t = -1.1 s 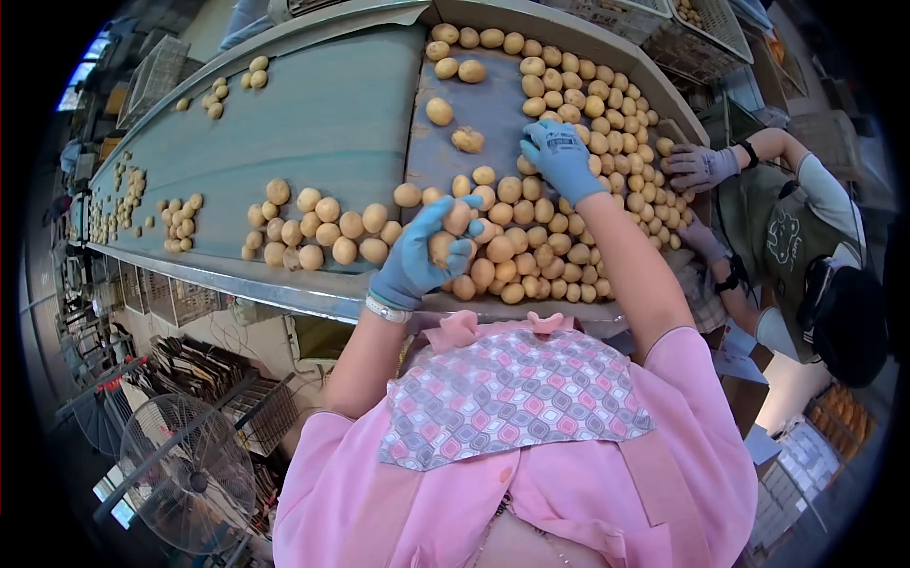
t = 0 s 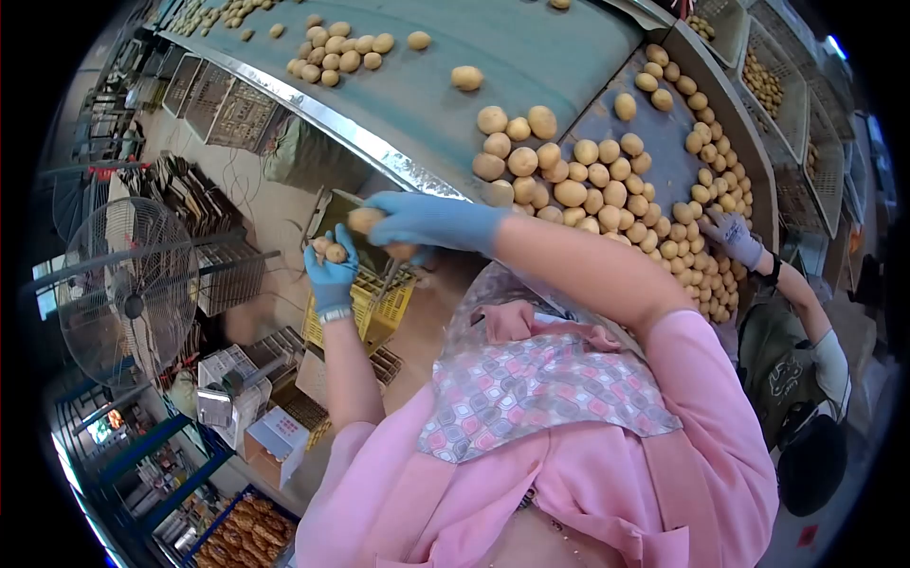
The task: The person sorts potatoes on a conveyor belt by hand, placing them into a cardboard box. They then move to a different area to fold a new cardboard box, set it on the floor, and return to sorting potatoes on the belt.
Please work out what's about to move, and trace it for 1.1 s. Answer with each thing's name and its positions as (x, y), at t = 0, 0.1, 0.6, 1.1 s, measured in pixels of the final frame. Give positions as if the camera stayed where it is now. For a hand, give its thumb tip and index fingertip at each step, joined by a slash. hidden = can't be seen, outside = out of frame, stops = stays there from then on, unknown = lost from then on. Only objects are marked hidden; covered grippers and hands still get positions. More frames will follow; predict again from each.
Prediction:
handful of potatoes: (375, 229) (336, 230) hidden hidden
left hand: (309, 243)/(322, 228) (311, 241)/(324, 230) (497, 189)/(502, 159) (570, 98)/(586, 61)
right hand: (374, 246)/(370, 231) (341, 242)/(353, 221) (656, 199)/(654, 191) (652, 213)/(653, 203)

